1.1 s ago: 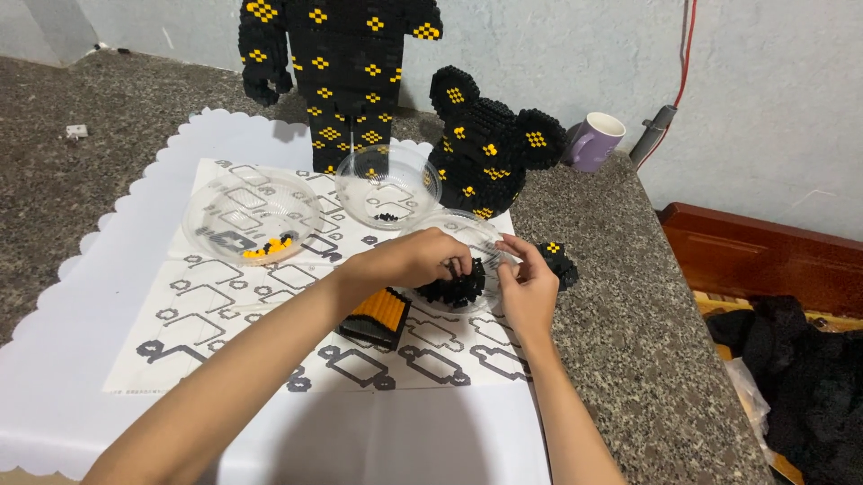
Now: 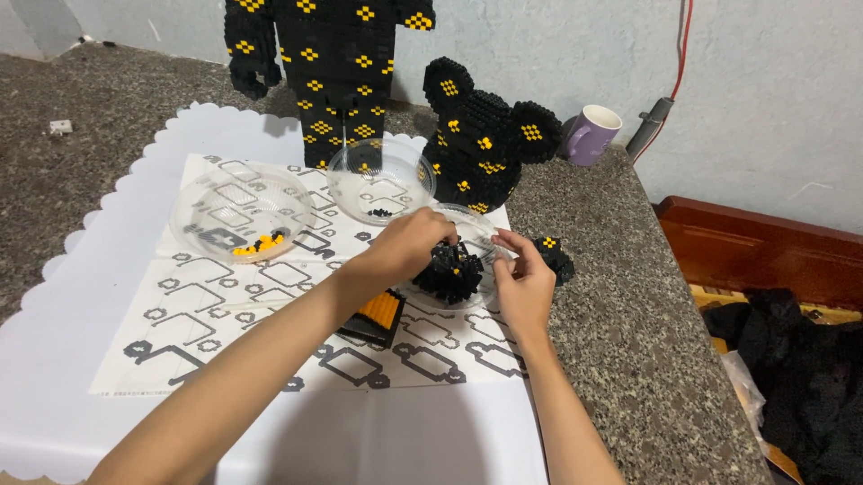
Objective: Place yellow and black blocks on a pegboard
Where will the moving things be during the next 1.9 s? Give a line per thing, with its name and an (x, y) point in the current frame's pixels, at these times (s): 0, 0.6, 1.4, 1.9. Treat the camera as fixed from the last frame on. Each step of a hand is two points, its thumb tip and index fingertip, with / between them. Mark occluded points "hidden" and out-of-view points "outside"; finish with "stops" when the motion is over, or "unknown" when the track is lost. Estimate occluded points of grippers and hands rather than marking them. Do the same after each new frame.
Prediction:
small black block: hidden hidden (452, 250) (328, 258)
left hand: (426, 243)/(442, 248) (447, 256)/(449, 258) (445, 253)/(463, 248) (329, 246)/(335, 237)
right hand: (499, 261)/(498, 234) (506, 262)/(503, 236) (506, 257)/(504, 233) (455, 283)/(449, 279)

